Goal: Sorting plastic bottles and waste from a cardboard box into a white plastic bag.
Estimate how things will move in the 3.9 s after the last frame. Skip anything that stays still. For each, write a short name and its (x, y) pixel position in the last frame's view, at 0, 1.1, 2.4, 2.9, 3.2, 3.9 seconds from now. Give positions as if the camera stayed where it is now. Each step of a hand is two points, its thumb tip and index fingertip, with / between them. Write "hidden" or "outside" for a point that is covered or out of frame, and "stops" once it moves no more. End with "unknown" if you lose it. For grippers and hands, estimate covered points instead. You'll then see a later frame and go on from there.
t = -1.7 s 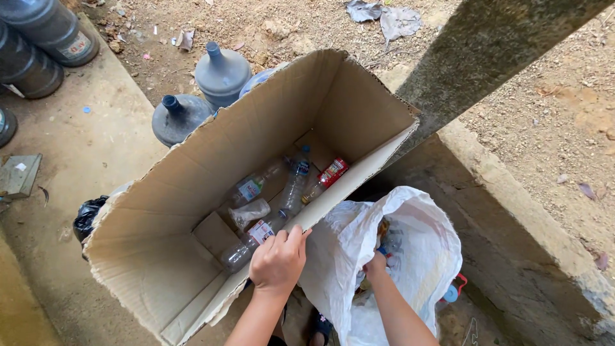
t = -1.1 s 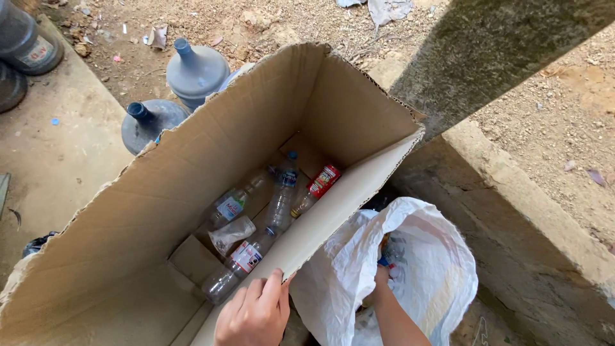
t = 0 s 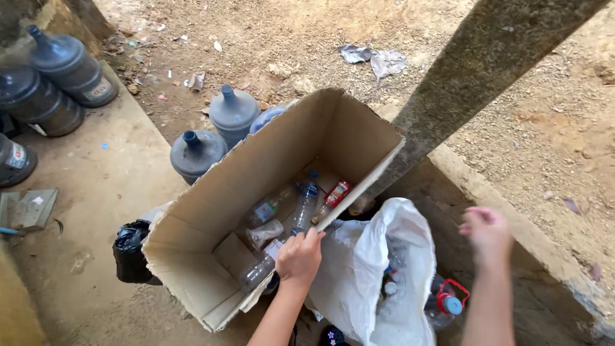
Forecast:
large open cardboard box: (269, 207) (273, 202) (278, 201) (280, 204) (299, 198) (294, 188)
bottle with blue and green label: hidden hidden (432, 236) (346, 160) (328, 160) (328, 160)
left hand: (321, 235)/(311, 243) (311, 229)/(300, 233) (322, 226)/(310, 236) (330, 240)/(322, 239) (293, 250)/(281, 233) (222, 236)/(188, 218)
right hand: (467, 213)/(468, 209) (345, 276)/(346, 271) (433, 241)/(455, 229) (392, 158)/(407, 146) (361, 198)/(362, 207) (361, 174)/(358, 180)

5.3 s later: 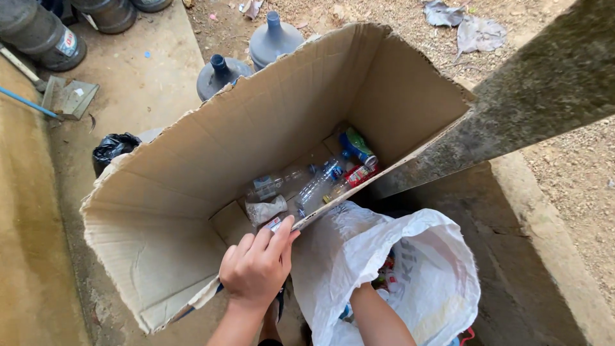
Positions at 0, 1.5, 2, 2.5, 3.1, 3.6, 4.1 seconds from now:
large open cardboard box: (274, 173) (262, 202) (306, 199) (280, 187) (259, 160) (274, 164) (276, 173)
white woven plastic sack: (389, 274) (389, 274) (389, 274) (389, 274) (389, 274) (388, 288) (406, 304)
small clear bottle with white and green label: hidden (323, 152) (330, 159) (302, 175) stops
left hand: (292, 230)/(288, 217) (306, 280)/(302, 270) (329, 281)/(329, 271) (307, 263)/(311, 250) (287, 224)/(277, 216) (295, 231)/(283, 228) (295, 239)/(284, 235)
right hand: (336, 238)/(323, 236) (349, 169)/(341, 166) (328, 159)/(335, 171) (376, 133)/(372, 130) (393, 259)/(391, 258) (343, 258)/(341, 252) (311, 242)/(307, 231)

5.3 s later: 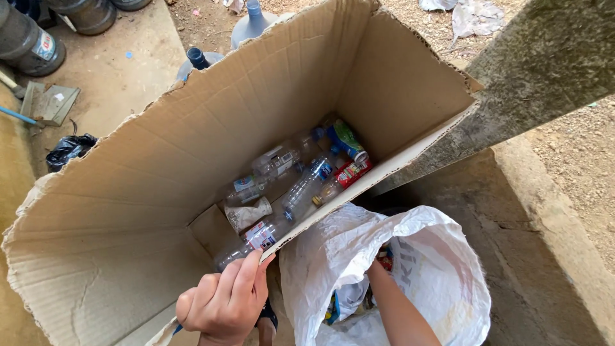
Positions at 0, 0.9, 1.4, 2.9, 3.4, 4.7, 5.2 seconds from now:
large open cardboard box: (240, 168) (208, 220) (198, 223) (221, 198) (242, 189) (180, 223) (186, 211)
printed plastic cup: hidden (474, 261) (363, 117) (307, 181) stops
tall clear bottle with yellow label: hidden hidden hidden hidden hidden (474, 182) (245, 179)
left hand: (263, 249)/(254, 252) (240, 277)/(231, 278) (243, 286)/(234, 284) (252, 256)/(243, 256) (269, 253)/(261, 254) (239, 295)/(225, 291) (240, 281)/(226, 276)
right hand: (350, 232)/(349, 224) (458, 288)/(525, 264) (388, 129)/(432, 109) (379, 247)/(379, 251) (355, 243)/(350, 234) (614, 194)/outside (457, 193)/(467, 185)

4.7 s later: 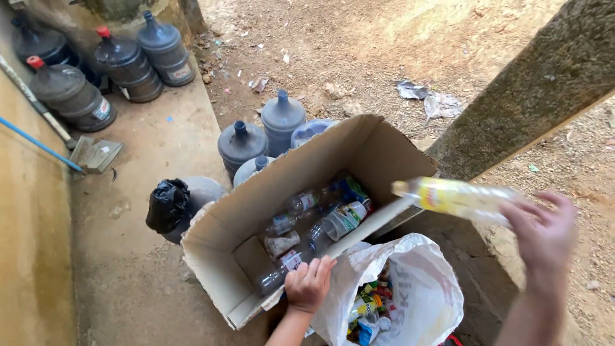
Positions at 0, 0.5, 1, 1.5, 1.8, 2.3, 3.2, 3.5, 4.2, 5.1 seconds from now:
large open cardboard box: (303, 216) (313, 208) (317, 202) (293, 186) (287, 169) (305, 166) (324, 192) (322, 195) (285, 194) (301, 187)
tall clear bottle with yellow label: (459, 200) (321, 208) stops
bottle with blue label and white cap: hidden hidden hidden hidden hidden hidden hidden hidden (431, 289) (278, 235)
left hand: (333, 261)/(326, 257) (337, 250)/(330, 247) (339, 236)/(332, 236) (318, 230)/(306, 229) (308, 225)/(300, 223) (293, 235)/(288, 234) (308, 266)/(302, 265) (309, 265)/(304, 264) (304, 248)/(297, 245) (305, 246)/(298, 243)
right hand: (504, 205)/(541, 193) (446, 222)/(451, 220) (388, 286)/(386, 293) (363, 314)/(359, 315) (364, 331)/(362, 330) (358, 318)/(359, 321) (301, 315)/(308, 319) (305, 325)/(311, 328) (435, 317)/(458, 317) (351, 321)/(348, 323)

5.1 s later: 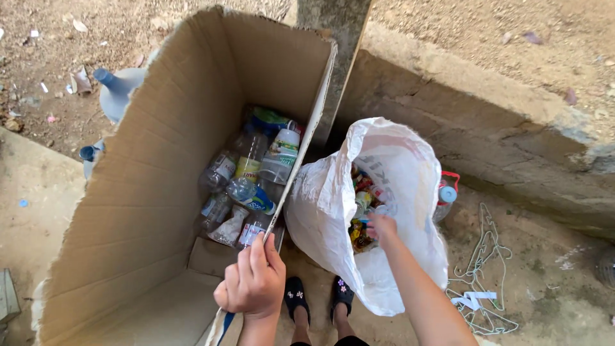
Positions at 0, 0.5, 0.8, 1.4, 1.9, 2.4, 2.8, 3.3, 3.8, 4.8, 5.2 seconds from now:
large open cardboard box: (197, 178) (227, 158) (224, 159) (198, 198) (230, 228) (225, 204) (231, 189) (229, 187) (224, 183) (213, 201) (229, 190)
bottle with orange cap and yellow-green label: (361, 203) (365, 197) (367, 194) (443, 118) (262, 207) stops
brownish bottle with orange label: hidden hidden hidden hidden hidden hidden hidden hidden (352, 181) (236, 178) (236, 178)
left hand: (267, 233)/(257, 237) (284, 211)/(275, 215) (281, 209)/(273, 211) (286, 225)/(280, 227) (297, 244)/(289, 249) (292, 220)/(285, 229) (284, 223)/(279, 229) (282, 233)/(279, 236) (277, 227)/(273, 232) (270, 236)/(264, 241) (273, 234)/(270, 236)
right hand: (371, 212)/(371, 215) (355, 193)/(340, 193) (363, 200)/(348, 202) (449, 171)/(446, 158) (354, 114)/(345, 101) (344, 161)/(344, 161) (350, 191)/(351, 182) (352, 179)/(341, 173) (355, 185)/(346, 173) (346, 162)/(342, 163) (342, 205)/(341, 199)

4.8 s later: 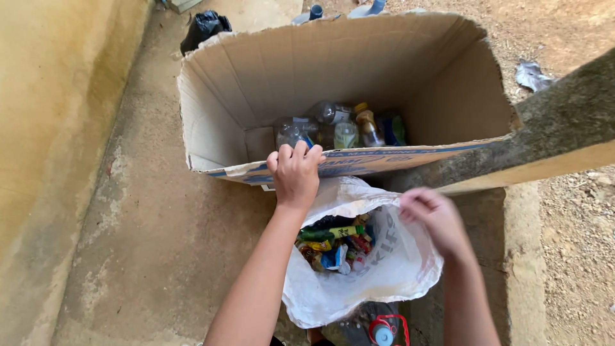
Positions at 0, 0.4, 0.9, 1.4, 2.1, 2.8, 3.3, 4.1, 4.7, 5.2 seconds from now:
large open cardboard box: (341, 96) (350, 107) (328, 114) (322, 115) (343, 105) (341, 89) (334, 89) (329, 112) (329, 113) (322, 106)
clear bottle with light blue cap: hidden hidden hidden hidden (341, 250) (362, 222) (407, 103) (362, 135) stops
left hand: (324, 154)/(318, 151) (324, 159)/(321, 156) (311, 162)/(320, 157) (308, 160)/(318, 155) (319, 148)/(317, 145) (317, 140)/(313, 137) (314, 144)/(310, 142) (311, 148)/(311, 145) (312, 136)/(313, 133) (310, 138)/(306, 134)
right hand: (407, 202)/(402, 200) (340, 233)/(345, 231) (330, 229)/(336, 216) (324, 234)/(329, 219) (331, 253)/(334, 243) (368, 233)/(378, 214) (446, 136)/(465, 108) (368, 245)/(365, 248) (362, 232)/(362, 232) (360, 220)/(368, 216)

